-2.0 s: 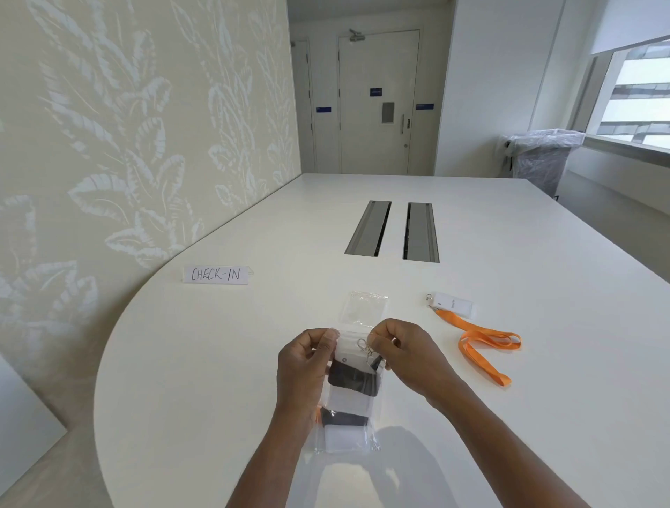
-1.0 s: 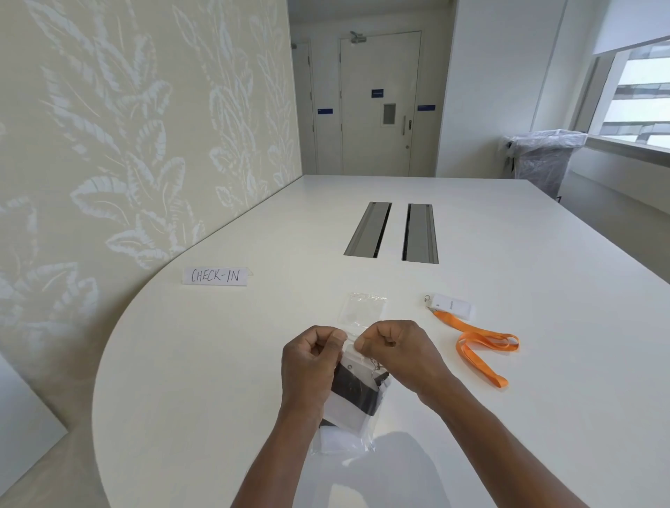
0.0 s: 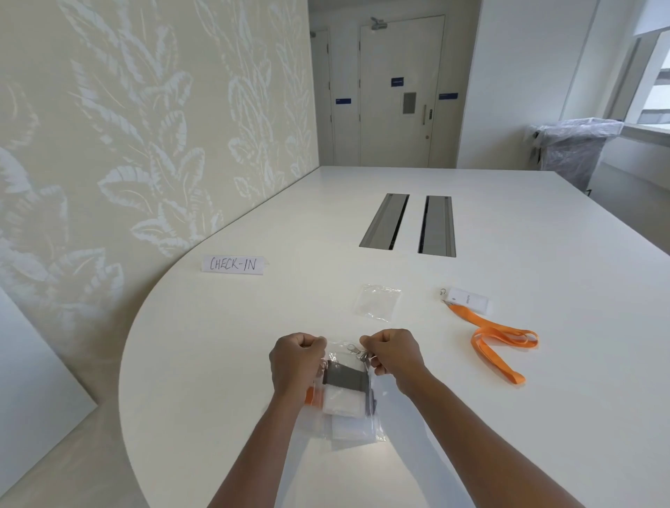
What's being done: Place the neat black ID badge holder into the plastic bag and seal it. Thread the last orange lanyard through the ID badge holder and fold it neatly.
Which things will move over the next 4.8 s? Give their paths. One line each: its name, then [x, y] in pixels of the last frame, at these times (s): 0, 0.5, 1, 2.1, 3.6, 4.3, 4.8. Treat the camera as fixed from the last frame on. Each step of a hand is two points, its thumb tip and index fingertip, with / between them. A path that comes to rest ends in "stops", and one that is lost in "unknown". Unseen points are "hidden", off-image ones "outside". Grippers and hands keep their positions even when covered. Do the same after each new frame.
ID badge holder with orange lanyard: [467, 301] [467, 301] [467, 301] [490, 299] [551, 322] [495, 343] [487, 309]
left hand: [320, 342]/[323, 350] [313, 349]/[315, 356] [311, 338]/[301, 330] [478, 345]/[466, 330] [471, 349]/[459, 327] [475, 329]/[461, 329] [457, 297]/[437, 312]
right hand: [362, 341]/[369, 352] [360, 348]/[366, 355] [367, 335]/[372, 348] [521, 340]/[529, 327] [527, 261]/[513, 263] [523, 228]/[505, 229] [491, 273]/[483, 268]

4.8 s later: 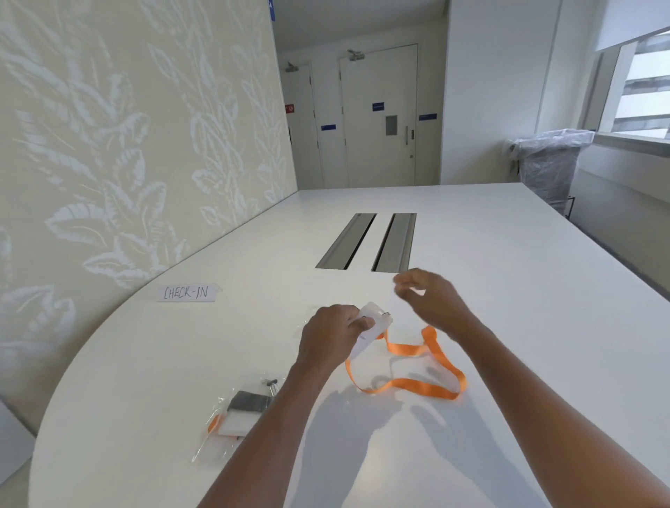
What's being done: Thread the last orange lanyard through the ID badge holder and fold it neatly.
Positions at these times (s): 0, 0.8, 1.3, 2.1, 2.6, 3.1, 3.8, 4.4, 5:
ID badge holder with orange lanyard: [368, 326] [353, 299] [376, 299] [329, 283] [335, 256] [351, 253] [337, 310] [385, 345] [371, 294]
left hand: [366, 315]/[344, 331] [353, 306]/[348, 295] [362, 301]/[362, 297] [319, 286]/[314, 280] [325, 262]/[319, 257] [340, 260]/[334, 254] [333, 307]/[327, 304] [371, 344]/[368, 335] [357, 297]/[355, 282]
right hand: [399, 289]/[395, 284] [399, 297]/[388, 307] [379, 314]/[369, 321] [350, 330]/[346, 333] [352, 316]/[369, 296] [350, 289]/[335, 293] [345, 300]/[345, 315] [359, 295]/[376, 296] [372, 341]/[368, 339]

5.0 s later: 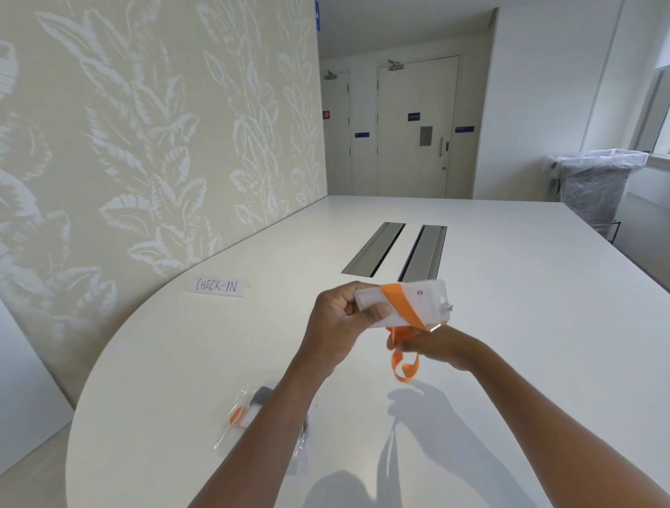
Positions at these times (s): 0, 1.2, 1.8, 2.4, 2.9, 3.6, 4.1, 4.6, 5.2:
ID badge holder with orange lanyard: [402, 305] [374, 247] [354, 228] [325, 216] [346, 233] [370, 271] [354, 275] [358, 276] [375, 267]
left hand: [389, 306]/[388, 291] [362, 250]/[355, 244] [343, 230]/[340, 226] [314, 223]/[310, 217] [336, 239]/[332, 235] [360, 272]/[356, 268] [342, 271]/[334, 272] [345, 272]/[335, 270] [363, 263]/[356, 262]
right hand: [397, 352]/[393, 349] [372, 390]/[372, 377] [374, 374]/[387, 391] [398, 394]/[390, 388] [373, 373]/[371, 361] [364, 306]/[354, 318] [365, 330]/[358, 335] [358, 330]/[356, 345] [386, 312]/[377, 312]

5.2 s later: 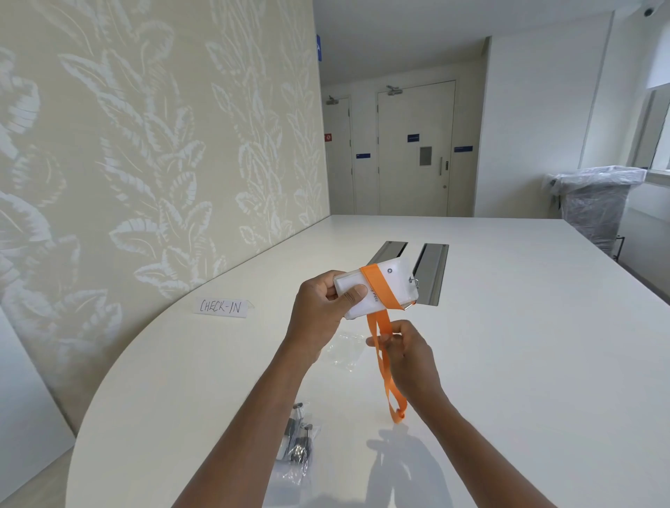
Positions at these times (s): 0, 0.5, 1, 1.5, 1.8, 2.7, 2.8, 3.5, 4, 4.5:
ID badge holder with orange lanyard: [376, 288] [376, 282] [352, 282] [358, 327] [387, 374] [412, 358] [403, 348] [376, 324] [363, 340] [398, 405]
left hand: [364, 285]/[358, 284] [363, 280]/[358, 278] [340, 284]/[337, 284] [348, 327]/[345, 326] [379, 370]/[378, 366] [388, 344]/[393, 347] [381, 338]/[384, 345] [354, 317]/[359, 324] [345, 332]/[348, 331] [379, 395]/[382, 406]
right hand: [388, 333]/[380, 333] [373, 338]/[360, 343] [361, 370]/[355, 380] [375, 346]/[372, 362] [390, 306]/[390, 313] [396, 379]/[390, 380] [385, 377]/[377, 377] [369, 373]/[364, 396] [382, 392]/[375, 418] [393, 366]/[394, 380]

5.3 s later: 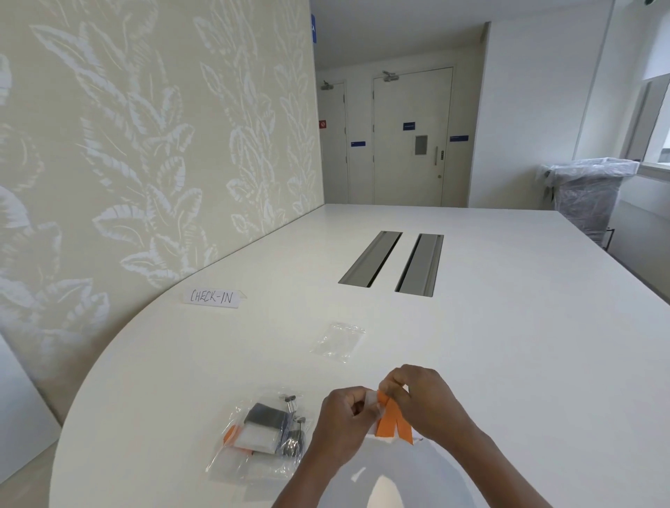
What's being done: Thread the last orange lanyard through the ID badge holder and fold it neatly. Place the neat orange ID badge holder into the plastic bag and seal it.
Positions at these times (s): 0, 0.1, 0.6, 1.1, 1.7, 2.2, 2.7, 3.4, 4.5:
small empty clear plastic bag: [339, 341] [339, 341] [339, 341] [339, 341] [339, 341] [339, 341] [346, 331] [361, 343] [364, 353]
left hand: [384, 405]/[374, 422] [383, 402]/[377, 419] [386, 410]/[376, 386] [390, 406]/[379, 386] [382, 387]/[373, 374] [358, 353]/[352, 341] [351, 358]/[350, 357] [353, 361]/[355, 362] [381, 357]/[379, 358]
right hand: [383, 389]/[383, 396] [382, 399]/[382, 397] [394, 405]/[398, 411] [394, 397]/[399, 394] [397, 363]/[408, 388] [383, 351]/[387, 363] [386, 352]/[384, 354] stops

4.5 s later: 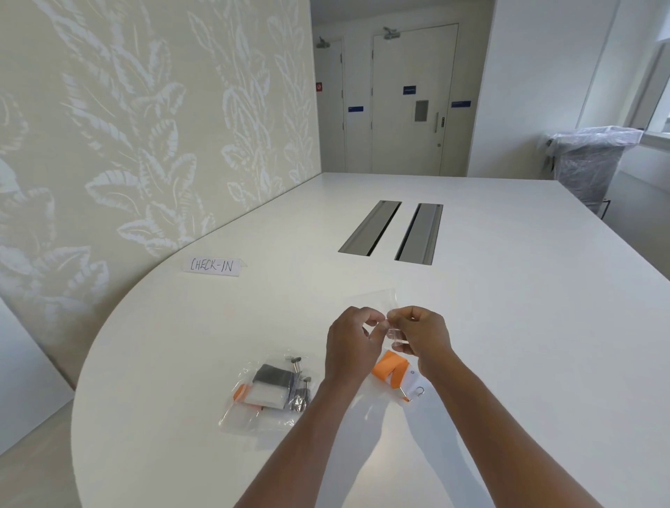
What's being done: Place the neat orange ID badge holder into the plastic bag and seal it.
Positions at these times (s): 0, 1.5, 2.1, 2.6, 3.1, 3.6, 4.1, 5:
small empty clear plastic bag: [377, 312] [363, 325] [366, 320] [355, 318] [356, 324] [354, 325] [352, 337] [353, 350]
left hand: [384, 321]/[382, 321] [354, 324]/[357, 328] [368, 335]/[366, 303] [364, 352]/[365, 290] [366, 347]/[368, 302] [360, 346]/[361, 301] [357, 358]/[359, 316] [357, 365]/[361, 324]
right hand: [392, 318]/[390, 320] [371, 324]/[368, 330] [384, 328]/[378, 334] [366, 319]/[365, 327] [366, 329]/[371, 322] [386, 323]/[390, 319] [380, 385]/[400, 350] [385, 372]/[405, 362]

